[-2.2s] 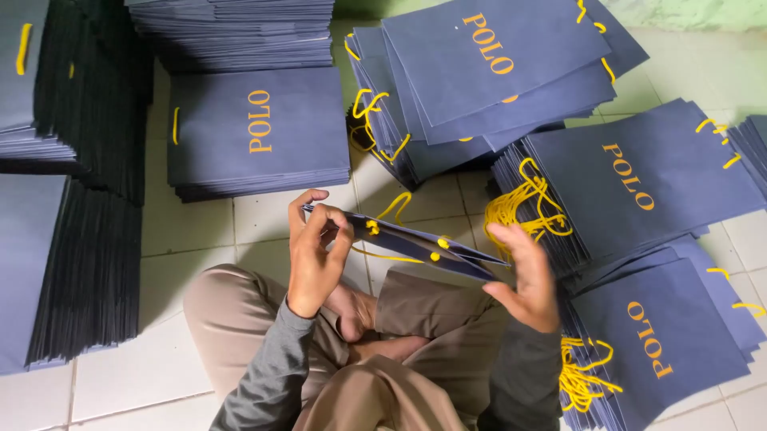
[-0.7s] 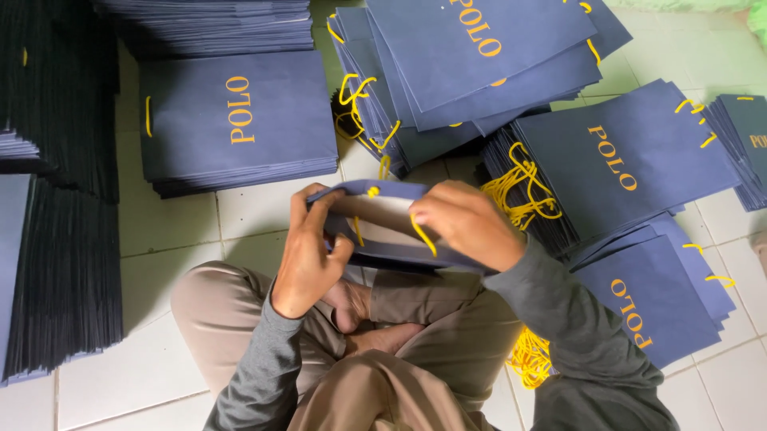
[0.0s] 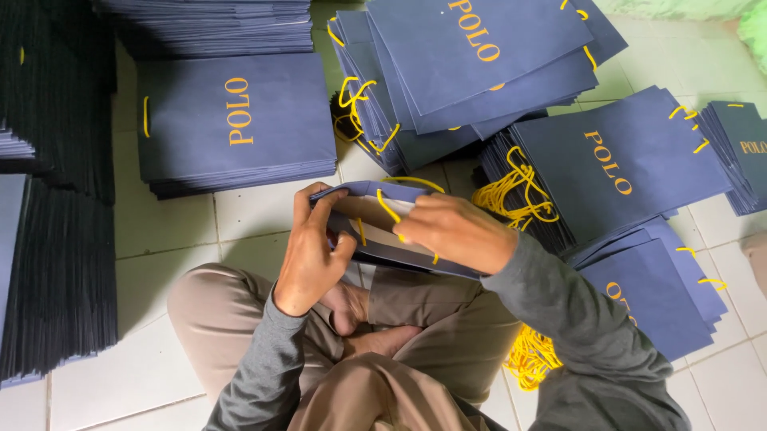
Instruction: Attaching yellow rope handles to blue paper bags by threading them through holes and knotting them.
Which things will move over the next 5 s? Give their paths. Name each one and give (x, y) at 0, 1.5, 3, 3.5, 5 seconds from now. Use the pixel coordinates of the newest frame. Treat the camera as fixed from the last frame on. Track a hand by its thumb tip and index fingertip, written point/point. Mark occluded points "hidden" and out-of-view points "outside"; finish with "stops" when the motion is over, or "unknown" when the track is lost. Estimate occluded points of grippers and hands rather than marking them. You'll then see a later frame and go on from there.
blue POLO paper bag with yellow handles: (393, 227) (415, 242) (205, 111) (241, 136) (232, 116)
left hand: (342, 237)/(344, 193) (359, 213)/(340, 177) (64, 130)/(58, 110) (165, 150)/(140, 144) (410, 94)/(390, 64)
right hand: (405, 235)/(401, 238) (474, 227)/(460, 223) (331, 155)/(335, 137) (320, 139)/(339, 118) (502, 84)/(516, 85)

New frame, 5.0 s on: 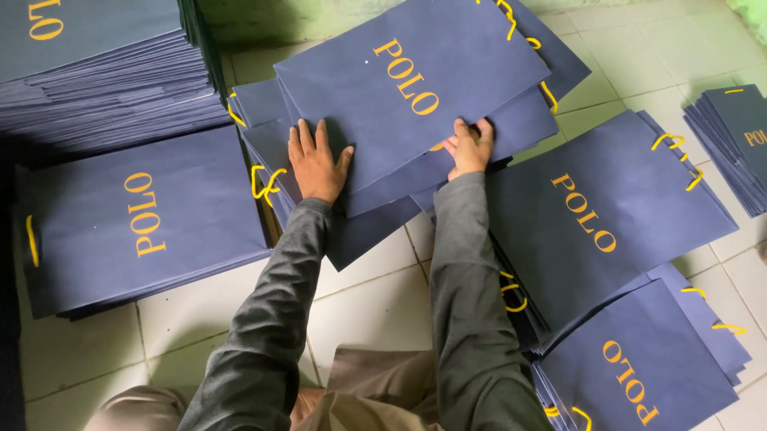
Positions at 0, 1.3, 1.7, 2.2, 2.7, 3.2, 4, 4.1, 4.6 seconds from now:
blue POLO paper bag with yellow handles: (410, 81) (291, 412) outside outside outside outside outside outside outside
left hand: (352, 151)/(322, 122) (209, 405)/(173, 381) outside/(187, 427) outside/(223, 412) outside/(215, 409) outside/(222, 401) outside/(238, 402) outside/(233, 396) outside/(235, 396)
right hand: (459, 117)/(478, 113) (397, 373)/(400, 344) outside outside (331, 404)/(318, 398) outside (259, 430)/outside outside (381, 408)/(369, 418)

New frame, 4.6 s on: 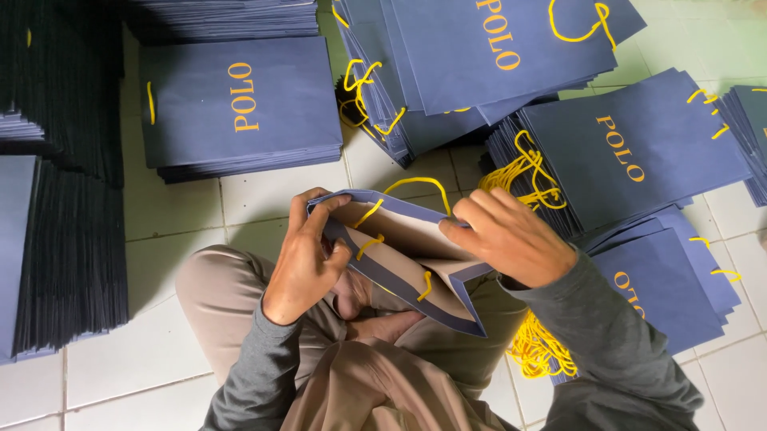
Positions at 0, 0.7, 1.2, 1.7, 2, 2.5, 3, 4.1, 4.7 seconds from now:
blue POLO paper bag with yellow handles: (401, 254) (393, 259) (291, 122) (173, 61) (201, 70) (234, 107) (230, 84) stops
blue POLO paper bag with yellow handles: (503, 42) (503, 42) (503, 42) (503, 42) (503, 42) (503, 42) (503, 42) (503, 51) (437, 139)
left hand: (337, 248)/(346, 199) (337, 240)/(342, 197) (132, 156)/(92, 103) outside (79, 125)/(67, 109) (149, 161)/(135, 152) (166, 132)/(131, 112) (403, 69)/(394, 64) (302, 126)/(290, 74)
right hand: (460, 225)/(450, 229) (438, 265)/(422, 270) (441, 188)/(451, 162) (316, 137)/(323, 112) (323, 92)/(326, 72) (330, 123)/(338, 103) (313, 161)/(316, 130) (560, 92)/(581, 89) (509, 255)/(520, 232)

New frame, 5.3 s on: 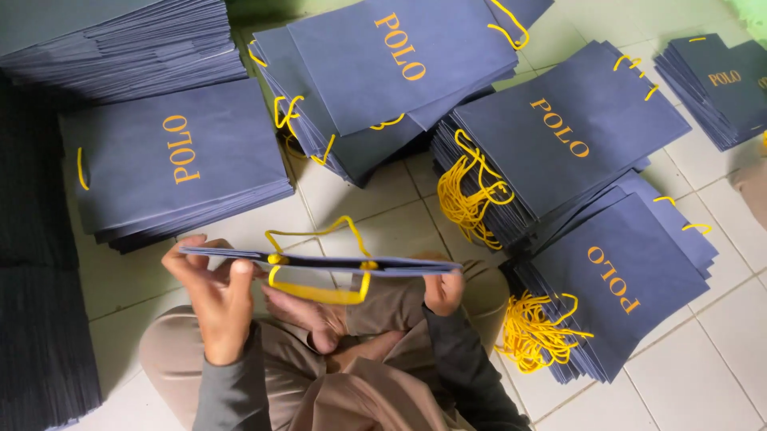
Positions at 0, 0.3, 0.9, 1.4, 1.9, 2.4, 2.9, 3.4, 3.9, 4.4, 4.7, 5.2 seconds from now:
blue POLO paper bag with yellow handles: (321, 263) (345, 252) (350, 258) (339, 257) (347, 253) (347, 265) (351, 263) (358, 274) (353, 262) (333, 259) (253, 164) (138, 133)
left hand: (245, 265)/(203, 243) (276, 241)/(254, 222) (297, 259)/(272, 247) (294, 262)/(294, 229) (298, 263)/(292, 229) (302, 272)/(303, 233) (294, 266)/(298, 226) (286, 269)/(294, 227) (308, 257)/(299, 223) (257, 235)/(254, 231) (10, 220)/(15, 224) (17, 226)/outside
right hand: (428, 269)/(427, 265) (424, 274)/(435, 248) (366, 263)/(346, 254) (371, 234)/(354, 227) (383, 249)/(374, 253) (342, 230)/(327, 233) (382, 260)/(371, 257) (394, 233)/(389, 234) (392, 262)/(386, 256) (474, 207)/(465, 190) (375, 256)/(373, 230) (254, 145)/(272, 116)

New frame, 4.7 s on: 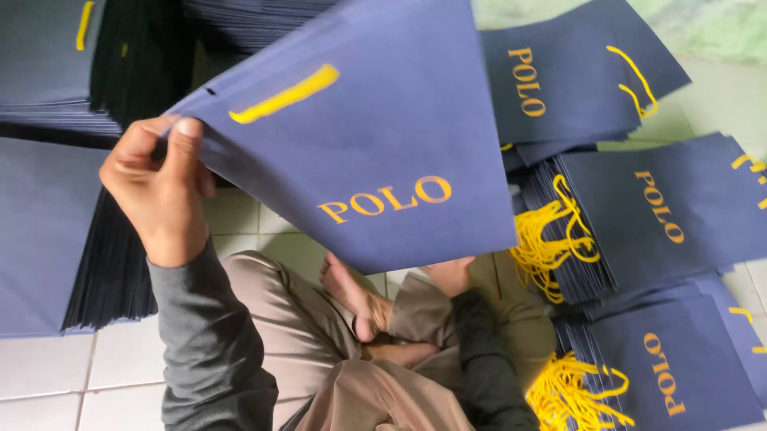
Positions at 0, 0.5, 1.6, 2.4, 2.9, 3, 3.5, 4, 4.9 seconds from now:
blue POLO paper bag with yellow handles: (366, 138) (267, 79) (282, 101) stops
blue POLO paper bag with yellow handles: (539, 84) (539, 84) (539, 84) (510, 77) (551, 82) (560, 105) (426, 218) (417, 248) (414, 243)
left hand: (189, 123)/(189, 128) (142, 128)/(125, 111) (254, 143)/(242, 133) (422, 71)/(403, 68) (427, 112)/(425, 82) (411, 116)/(398, 75) (363, 170)/(345, 131) (363, 218)/(337, 185) (346, 239)/(371, 210)
right hand: (428, 259)/(430, 234) (355, 120)/(381, 98) (399, 220)/(402, 203) (517, 137)/(518, 137) (532, 169)/(542, 159) (534, 194)/(543, 184) (477, 254)/(476, 249) (458, 274)/(461, 258) (395, 247)/(391, 243)

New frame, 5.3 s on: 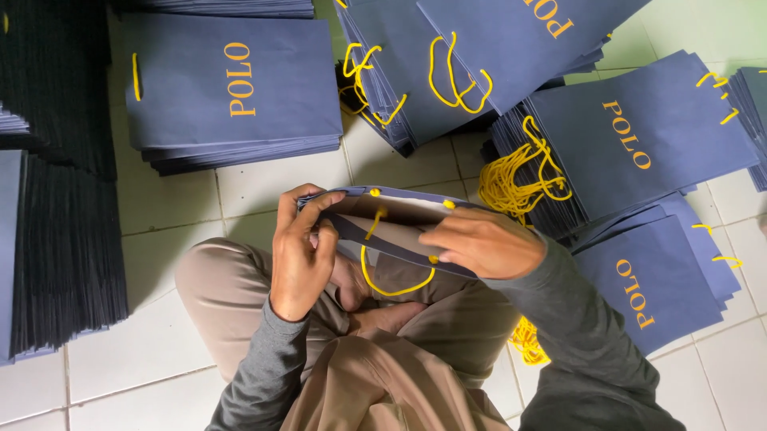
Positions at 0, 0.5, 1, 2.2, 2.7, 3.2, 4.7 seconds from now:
blue POLO paper bag with yellow handles: (401, 230) (400, 222) (399, 235) (418, 243) (421, 213) (233, 61) (230, 89)
left hand: (325, 228)/(342, 195) (337, 236)/(346, 196) (340, 234)/(351, 195) (337, 226)/(352, 189) (342, 212)/(339, 188) outside (143, 143)/(117, 136)
right hand: (440, 253)/(424, 240) (436, 215)/(433, 211) (384, 200)/(386, 199) (462, 217)/(462, 222) (544, 197)/(534, 166) (401, 230)/(386, 188) (328, 128)/(346, 104)

